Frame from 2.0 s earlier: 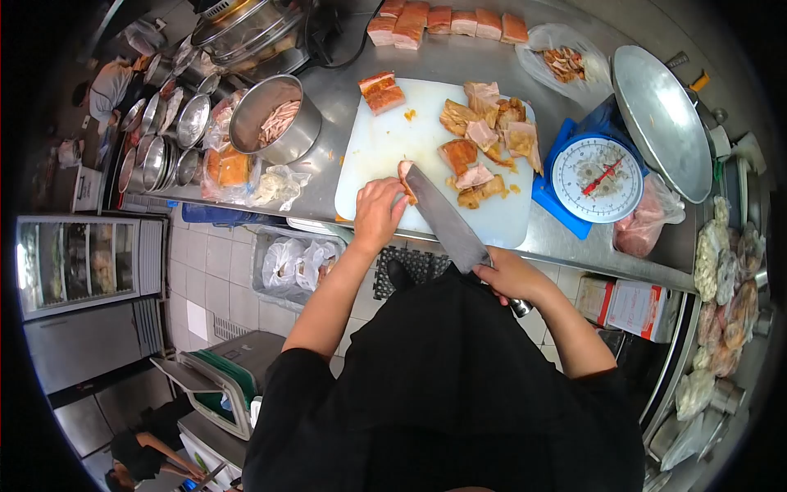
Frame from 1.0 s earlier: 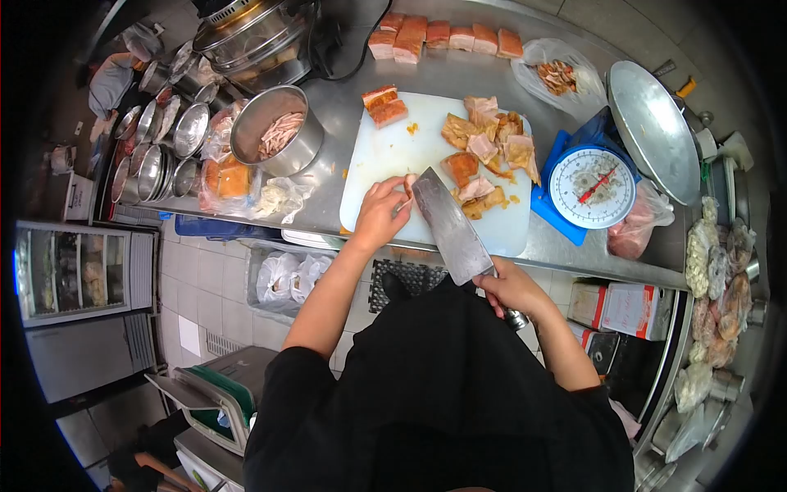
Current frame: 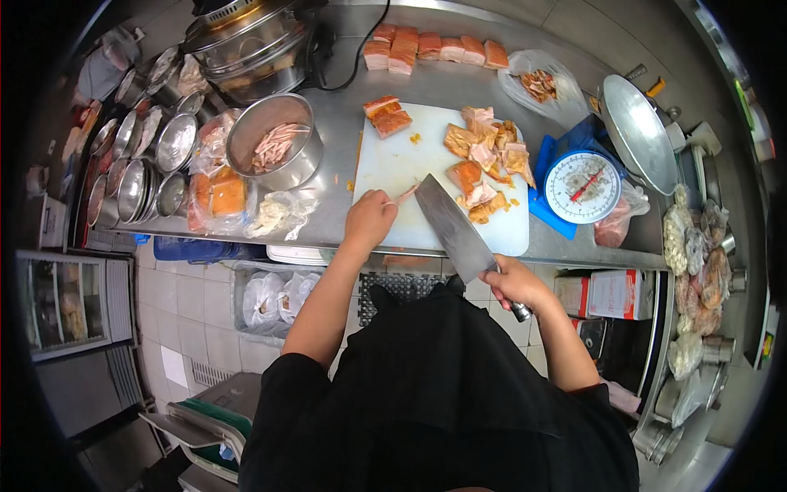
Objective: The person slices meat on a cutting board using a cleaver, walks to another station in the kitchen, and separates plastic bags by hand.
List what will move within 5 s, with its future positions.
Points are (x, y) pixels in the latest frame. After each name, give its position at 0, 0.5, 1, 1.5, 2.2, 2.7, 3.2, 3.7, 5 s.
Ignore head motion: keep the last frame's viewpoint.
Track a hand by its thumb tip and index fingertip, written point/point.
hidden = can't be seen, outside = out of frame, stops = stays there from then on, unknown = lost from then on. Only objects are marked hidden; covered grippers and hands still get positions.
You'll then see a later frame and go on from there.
steel cleaver: (459, 235) (446, 227) (426, 226) (506, 221) (523, 226) (545, 217) (450, 199) (432, 190) (426, 186)
narrow pale pork piece: (409, 192) (404, 199) (429, 202) (429, 202) (429, 202) (429, 202) (428, 219) stops
left hand: (390, 202)/(386, 202) (391, 209)/(385, 208) (376, 203)/(370, 198) (409, 191)/(405, 180) (524, 97)/(523, 94) (462, 127)/(450, 133) (424, 215)/(426, 209) stops
right hand: (481, 273)/(481, 273) (464, 261)/(467, 261) (453, 263)/(461, 255) (518, 266)/(517, 264) (535, 272)/(532, 269) (551, 264)/(549, 263) (485, 239)/(484, 226) (464, 222)/(466, 216) (456, 214)/(455, 211)

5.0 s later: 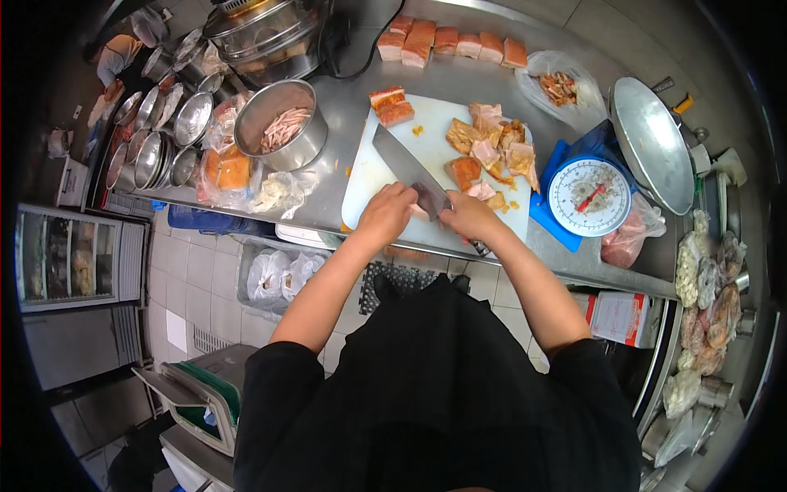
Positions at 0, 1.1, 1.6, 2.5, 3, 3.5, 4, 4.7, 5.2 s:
steel cleaver: (416, 178) (412, 192) (422, 165) (422, 189) (407, 161) (407, 183) (395, 181) (448, 146) (520, 155)
narrow pale pork piece: (417, 209) (411, 212) (403, 213) (424, 210) (404, 213) (410, 208) (411, 208) (439, 205) (443, 206)
left hand: (408, 206)/(414, 198) (404, 211)/(404, 200) (397, 211)/(397, 202) (417, 206)/(418, 201) (397, 204)/(395, 196) (402, 211)/(402, 204) (403, 209)/(403, 203) (407, 155)/(427, 159) (437, 185)/(447, 183)
right hand: (443, 210)/(444, 206) (446, 229)/(450, 224) (445, 206)/(446, 195) (453, 227)/(457, 220) (444, 208)/(448, 199) (443, 223)/(447, 212) (427, 209)/(433, 203) (464, 183)/(465, 185) (520, 203)/(519, 199)

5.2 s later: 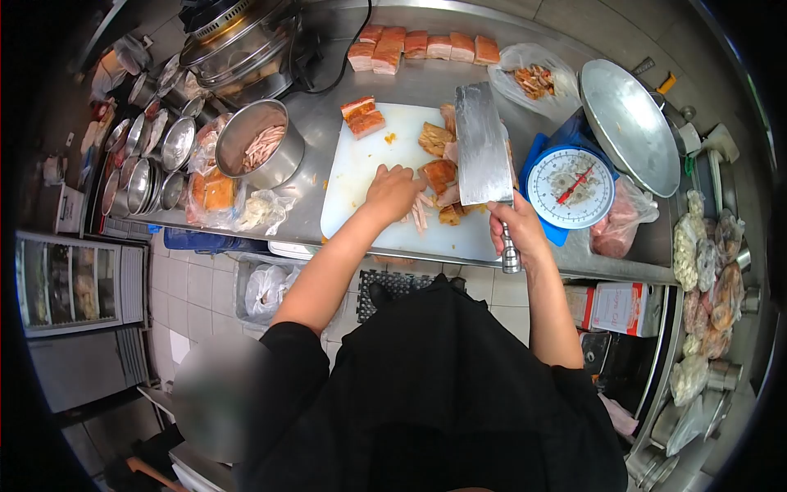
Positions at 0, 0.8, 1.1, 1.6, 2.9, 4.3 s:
steel cleaver: (486, 153) (406, 216) (398, 196) (365, 187) (423, 151) (436, 231)
narrow pale pork piece: (421, 210) (374, 184) (378, 210) (378, 209) (404, 203) (400, 201)
left hand: (410, 191)/(421, 187) (364, 189)/(365, 179) (368, 216)/(372, 206) (372, 208)/(373, 205) (381, 177)/(386, 184) (388, 191)/(380, 176)
right hand: (490, 201)/(489, 197) (428, 247)/(437, 245) (431, 235)/(438, 225) (399, 214)/(404, 208) (437, 190)/(440, 192) (450, 271)/(450, 270)

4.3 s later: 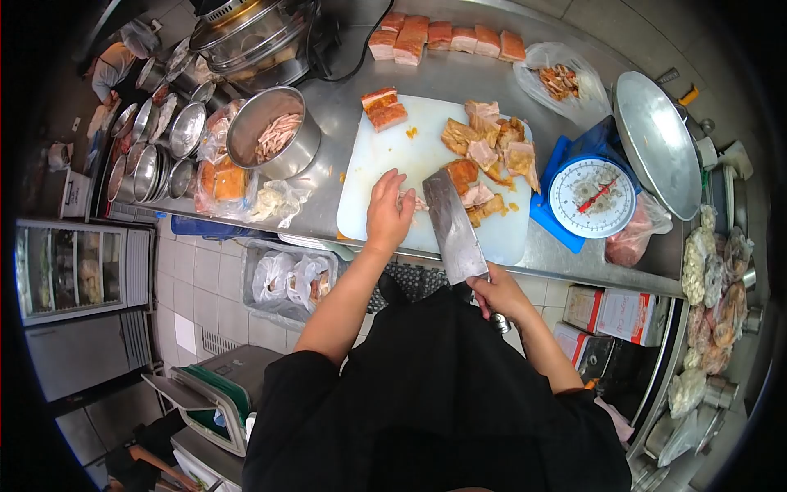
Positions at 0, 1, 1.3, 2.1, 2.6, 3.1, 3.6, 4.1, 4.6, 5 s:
steel cleaver: (457, 234) (353, 198) (395, 202) (532, 244) (534, 244) (528, 234) (445, 202) (419, 180) (417, 175) (420, 184)
pale pink pork piece: (477, 196) (477, 196) (477, 196) (484, 193) (457, 189) (434, 210) stops
left hand: (409, 189)/(402, 174) (297, 118)/(293, 106) (287, 105)/(263, 104) (481, 197)/(477, 193) (453, 173)/(453, 176) (411, 196)/(422, 181) (422, 208)/(423, 201) stops
right hand: (469, 276)/(469, 275) (371, 230)/(375, 226) (423, 250)/(435, 248) (534, 289)/(534, 284) (533, 289)/(535, 282) (528, 283)/(530, 279) (475, 247)/(482, 240) (446, 219)/(455, 213) (445, 208)/(457, 206) (447, 227)/(455, 222)

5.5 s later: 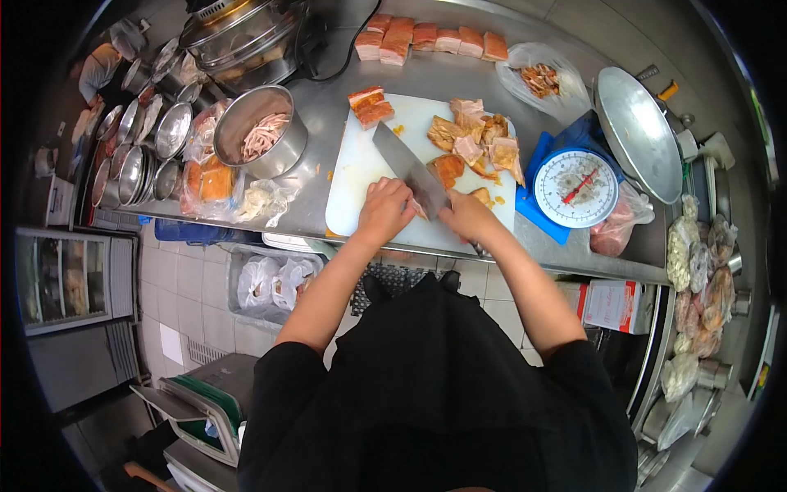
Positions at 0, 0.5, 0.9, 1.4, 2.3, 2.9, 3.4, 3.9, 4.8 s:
steel cleaver: (416, 176) (482, 146) (515, 191) (528, 232) (535, 202) (497, 217) (478, 211) stops
pale pink pork piece: (421, 209) (432, 189) (440, 199) hidden hidden hidden hidden hidden hidden
brown-skinned pork chunk: (448, 169) (448, 169) (448, 169) (448, 169) (448, 169) (395, 129) (419, 172) (417, 181) (411, 208)
left hand: (411, 201)/(409, 198) (418, 200)/(421, 182) (428, 202)/(432, 194) (495, 112)/(497, 111) (447, 158)/(435, 146) (399, 137)/(380, 129) (413, 183)/(412, 167) (413, 191)/(409, 168) (404, 222)/(405, 199)
right hand: (442, 206)/(446, 201) (486, 195)/(486, 196) (517, 237)/(516, 238) (532, 282)/(529, 279) (547, 250)/(542, 250) (520, 266)/(522, 261) (497, 251)/(506, 252) (494, 256)/(506, 250) (502, 264)/(506, 247)

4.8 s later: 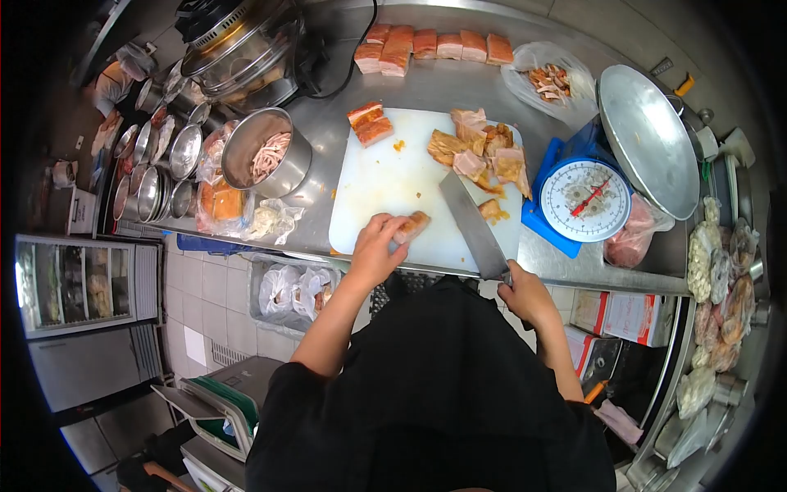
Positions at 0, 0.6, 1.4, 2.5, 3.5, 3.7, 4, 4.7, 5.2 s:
steel cleaver: (476, 230) (477, 230) (461, 233) (447, 214) (436, 226) (437, 218) (408, 200) (385, 193) (454, 196)
brown-skinned pork chunk: (411, 226) (409, 220) (416, 206) (414, 207) (402, 196) (377, 193) (371, 198) (373, 198) (399, 182)
left hand: (402, 243)/(402, 219) (386, 229)/(394, 212) (417, 212)/(411, 198) (412, 216)/(407, 202) (403, 208)/(398, 196) (372, 199)/(371, 198) (357, 200)/(352, 198) (355, 205)/(349, 199) (383, 199)/(381, 168)
right hand: (502, 284)/(508, 266) (501, 284)/(507, 266) (482, 276)/(483, 271) (465, 254)/(468, 253) (461, 260)/(469, 255) (465, 262)/(472, 251) (445, 251)/(454, 240) (418, 243)/(430, 233) (474, 250)/(483, 247)

